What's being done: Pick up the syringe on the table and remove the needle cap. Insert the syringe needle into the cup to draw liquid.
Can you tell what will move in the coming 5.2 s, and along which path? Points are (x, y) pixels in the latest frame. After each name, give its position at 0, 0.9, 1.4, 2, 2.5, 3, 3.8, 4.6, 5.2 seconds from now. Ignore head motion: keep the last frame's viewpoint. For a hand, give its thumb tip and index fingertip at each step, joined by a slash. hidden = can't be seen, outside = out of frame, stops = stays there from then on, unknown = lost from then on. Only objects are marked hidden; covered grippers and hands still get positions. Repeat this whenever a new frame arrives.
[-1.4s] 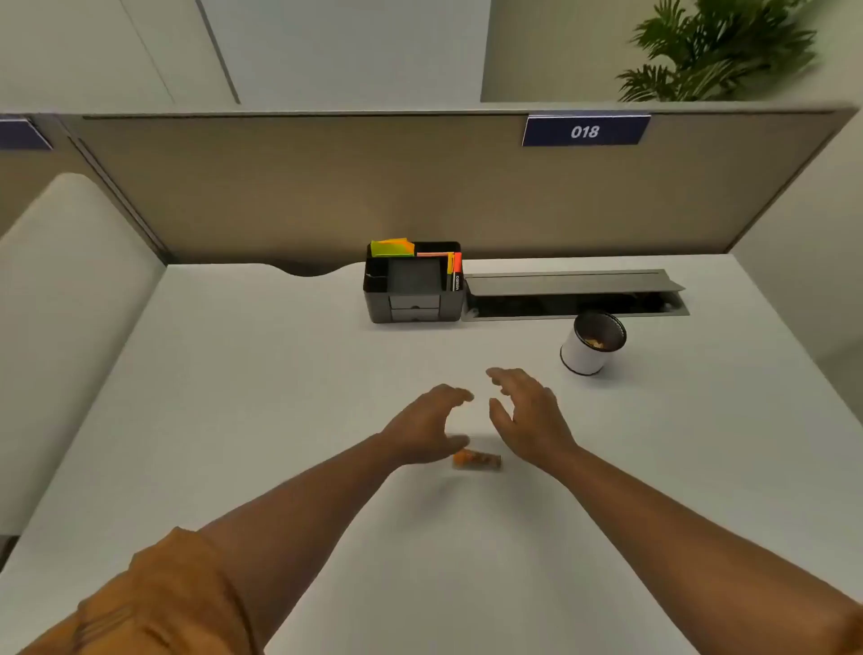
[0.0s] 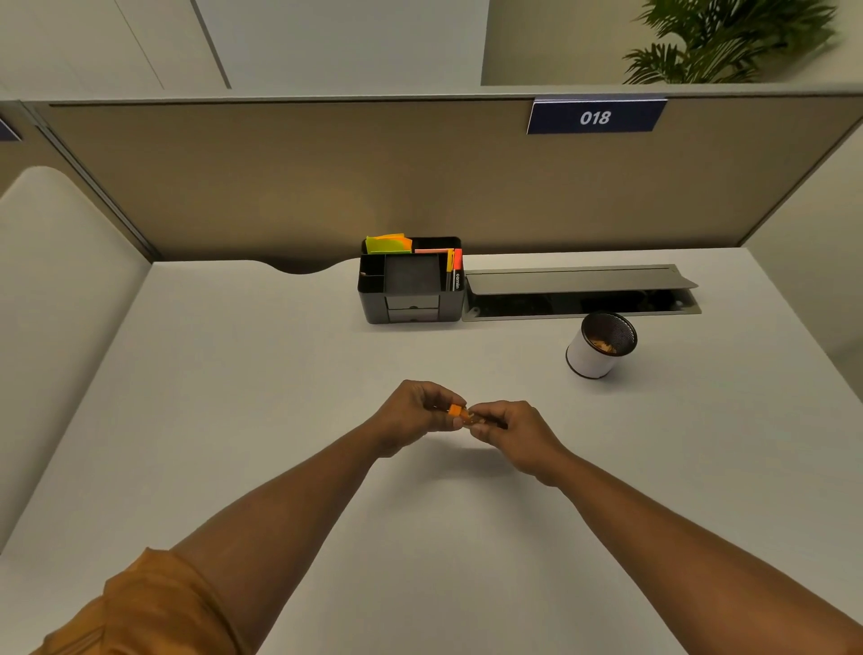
small clear plastic tube (syringe): (479, 419) (484, 418) (512, 395) (637, 343) (640, 339) (647, 325) (630, 315) (631, 326) (579, 361)
small orange cap: (456, 411) (460, 407) (458, 416) (512, 384) (504, 376) (504, 376) (504, 376) (504, 375) (508, 360)
left hand: (459, 425)/(463, 410) (466, 418)/(468, 402) (466, 417)/(462, 415) (513, 385)/(513, 385) (505, 380)/(504, 381) (506, 379)/(505, 381) (505, 379)/(505, 382) (506, 379)/(504, 382) (506, 367)/(506, 356)
right hand: (473, 430)/(466, 413) (485, 428)/(479, 414) (515, 409)/(510, 393) (637, 347)/(639, 336) (629, 344)/(652, 331) (633, 330)/(654, 322) (629, 320)/(642, 304) (641, 331)/(658, 323) (592, 367)/(595, 354)

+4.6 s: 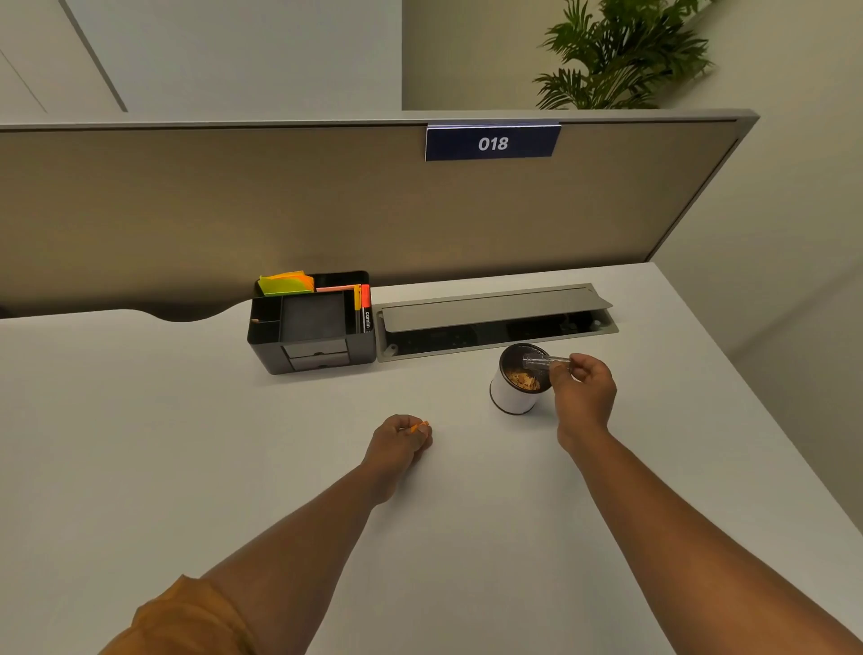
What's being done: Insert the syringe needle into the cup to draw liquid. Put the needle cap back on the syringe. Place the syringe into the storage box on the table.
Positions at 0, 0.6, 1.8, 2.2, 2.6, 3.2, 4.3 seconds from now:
small clear plastic tube (syringe): (546, 362) (491, 408) (387, 466) (378, 472) (370, 457) (363, 446) (317, 321)
small orange cap: (419, 427) (414, 413) (335, 477) (344, 479) (339, 458) (337, 444) (294, 322)
left hand: (425, 428)/(424, 431) (416, 422)/(416, 408) (329, 490)/(335, 467) (334, 487)/(337, 469) (336, 470)/(339, 451) (319, 449)/(328, 440) (315, 413)/(323, 395)
right hand: (557, 364)/(573, 355) (508, 413)/(510, 398) (414, 477)/(412, 456) (400, 482)/(399, 457) (393, 458)/(393, 446) (376, 462)/(381, 450) (331, 325)/(326, 317)

